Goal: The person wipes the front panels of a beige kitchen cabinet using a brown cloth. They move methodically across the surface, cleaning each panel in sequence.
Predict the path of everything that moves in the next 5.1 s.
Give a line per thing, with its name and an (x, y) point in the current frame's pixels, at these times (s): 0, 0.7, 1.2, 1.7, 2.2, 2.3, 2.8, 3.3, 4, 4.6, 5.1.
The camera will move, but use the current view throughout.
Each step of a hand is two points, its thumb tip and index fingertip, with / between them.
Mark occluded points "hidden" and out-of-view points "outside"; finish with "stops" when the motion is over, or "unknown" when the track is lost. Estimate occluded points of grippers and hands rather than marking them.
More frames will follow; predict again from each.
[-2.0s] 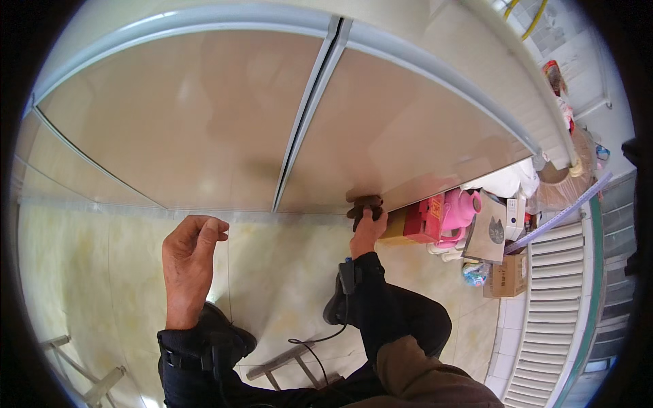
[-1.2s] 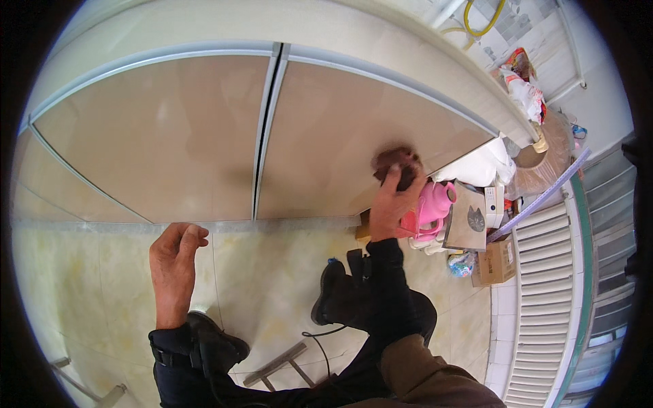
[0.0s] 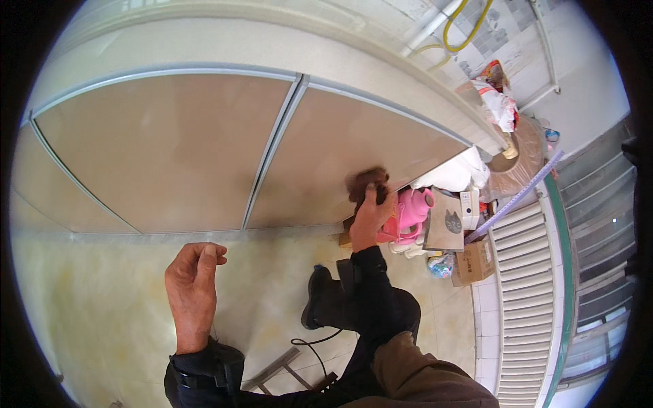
brown cloth: (368, 186) (385, 197) (346, 222) (433, 163) (383, 201) (370, 208) (328, 230) (298, 209) (250, 213) (228, 222) (223, 227)
left hand: (209, 246)/(218, 252) (215, 269)/(224, 274) (222, 264)/(232, 270) (212, 262)/(221, 269) (218, 257)/(225, 265) (221, 256)/(227, 263) (214, 255)/(220, 260) (203, 253)/(209, 256) (234, 251)/(221, 231) (228, 235)/(215, 217) (218, 236)/(210, 223)
right hand: (372, 185)/(379, 182) (389, 195)/(397, 191) (349, 217)/(352, 213) (439, 164)/(444, 161) (385, 201)/(394, 197) (372, 208)/(381, 204) (327, 226)/(331, 218) (304, 204)/(303, 200) (266, 216)/(255, 185) (242, 231)/(234, 207) (245, 236)/(244, 199)

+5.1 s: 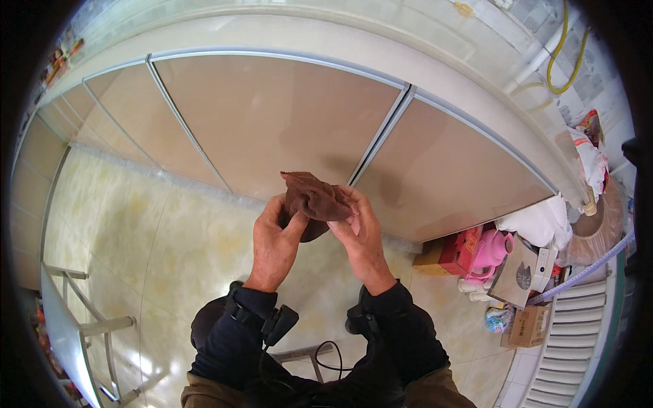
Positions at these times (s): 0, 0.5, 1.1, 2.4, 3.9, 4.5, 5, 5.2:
brown cloth: (313, 203) (314, 204) (315, 203) (335, 108) (191, 89) (214, 81) (297, 91) (222, 98)
left hand: (306, 209)/(302, 197) (305, 209)/(301, 199) (307, 205)/(305, 198) (339, 123)/(316, 121) (188, 92)/(169, 81) (217, 87)/(200, 72) (296, 107)/(277, 88) (225, 107)/(205, 98)
right hand: (330, 217)/(340, 186) (339, 216)/(347, 188) (344, 210)/(346, 190) (361, 210)/(357, 208) (568, 133)/(568, 125) (533, 110)/(533, 96) (537, 111)/(537, 100) (541, 112)/(539, 102)

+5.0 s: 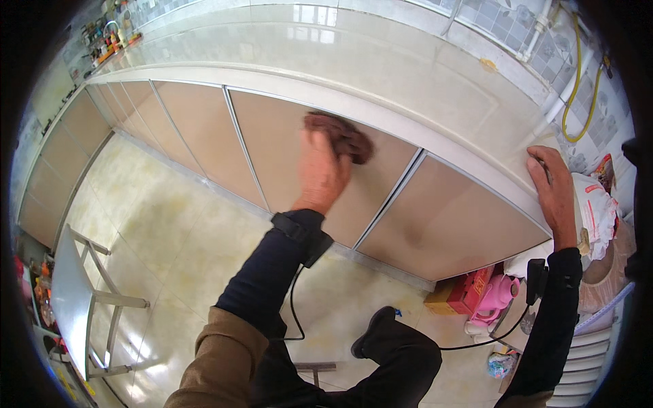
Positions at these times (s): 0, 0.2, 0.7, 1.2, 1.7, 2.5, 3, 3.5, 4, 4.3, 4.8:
brown cloth: (342, 137) (279, 130) (280, 140) (383, 171) (267, 161) (365, 184) (305, 175) (270, 183) (357, 216) (368, 219) (312, 209)
left hand: (340, 149)/(327, 132) (282, 138)/(265, 127) (284, 146)/(271, 136) (386, 189)/(378, 168) (271, 162)/(261, 158) (370, 203)/(359, 187) (313, 184)/(298, 175) (274, 187)/(265, 183) (361, 221)/(348, 214) (372, 226)/(360, 217) (316, 213)/(304, 207)
right hand: (532, 162)/(534, 152) (536, 163)/(537, 154) (537, 162)/(538, 154) (539, 161)/(539, 154) (547, 163)/(545, 156) (548, 164)/(547, 157) (556, 164)/(554, 157) (563, 164)/(560, 157) (562, 163)/(558, 157) (564, 164)/(560, 159) (580, 168)/(575, 159)

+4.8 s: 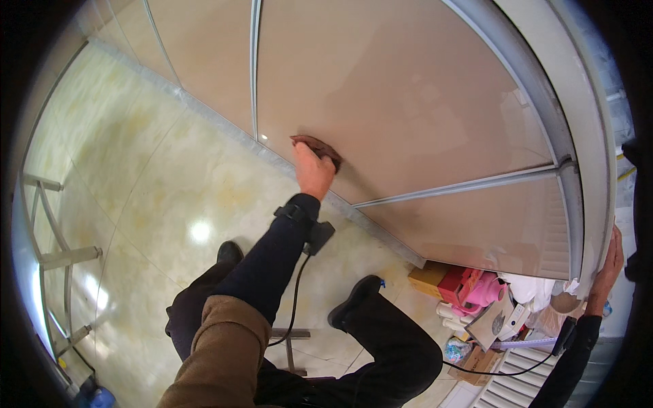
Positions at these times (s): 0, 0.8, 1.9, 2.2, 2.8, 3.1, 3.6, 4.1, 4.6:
brown cloth: (318, 150) (277, 151) (403, 193) (509, 149) (389, 175) (363, 181) (462, 131) (405, 147) (352, 172)
left hand: (323, 156)/(309, 145) (282, 158)/(274, 153) (408, 192)/(390, 190) (509, 164)/(491, 142) (389, 189)/(378, 173) (364, 193)/(353, 177) (462, 144)/(444, 123) (407, 160)/(395, 145) (349, 186)/(340, 168)
right hand: (612, 237)/(610, 224) (617, 257)/(619, 241) (604, 225)/(601, 219) stops

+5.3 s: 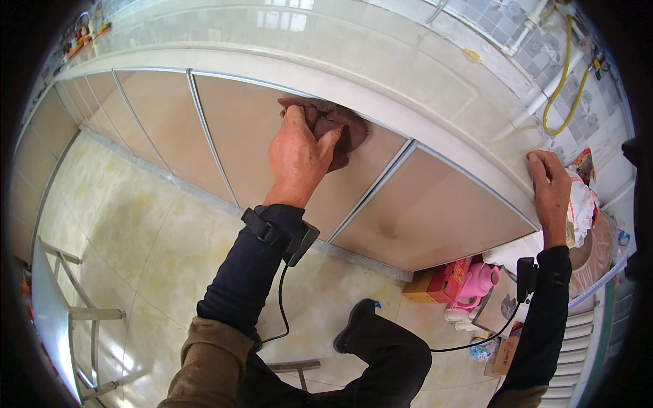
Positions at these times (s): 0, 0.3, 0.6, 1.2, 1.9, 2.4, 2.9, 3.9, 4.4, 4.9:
brown cloth: (330, 128) (314, 162) (307, 190) (316, 151) (342, 126) (290, 115) (308, 116) (280, 178) (285, 107) (269, 192)
left hand: (333, 132)/(307, 121) (317, 166)/(298, 157) (311, 194)/(297, 187) (319, 158)/(300, 147) (346, 113)/(319, 109) (281, 77)/(270, 90) (306, 104)/(284, 99) (287, 185)/(273, 177) (295, 125)/(276, 110) (275, 199)/(270, 198)

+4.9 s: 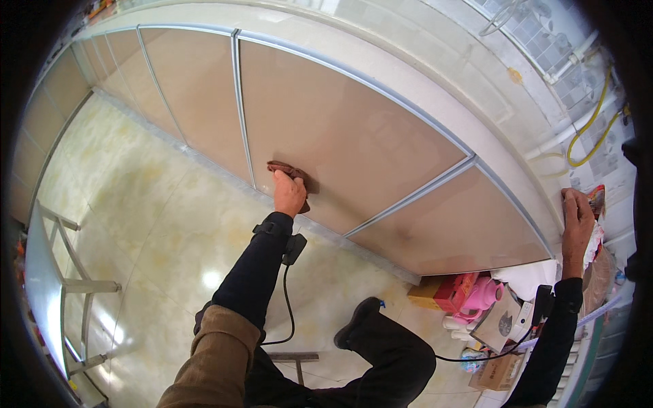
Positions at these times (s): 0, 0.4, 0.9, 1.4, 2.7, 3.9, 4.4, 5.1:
brown cloth: (292, 177) (272, 110) (252, 79) (260, 153) (277, 95) (280, 201) (300, 190) (315, 217)
left hand: (297, 185)/(291, 183) (284, 134)/(262, 110) (263, 106)/(244, 74) (268, 166)/(255, 153) (287, 121)/(268, 95) (281, 209)/(280, 203) (302, 187)/(301, 185) (317, 215)/(312, 215)
right hand: (570, 195)/(567, 194) (569, 197)/(567, 194) (572, 198)/(569, 195) (578, 198)/(573, 197) (575, 198)/(569, 196) (600, 215)/(596, 206) (581, 200)/(574, 198) (588, 207)/(582, 202)

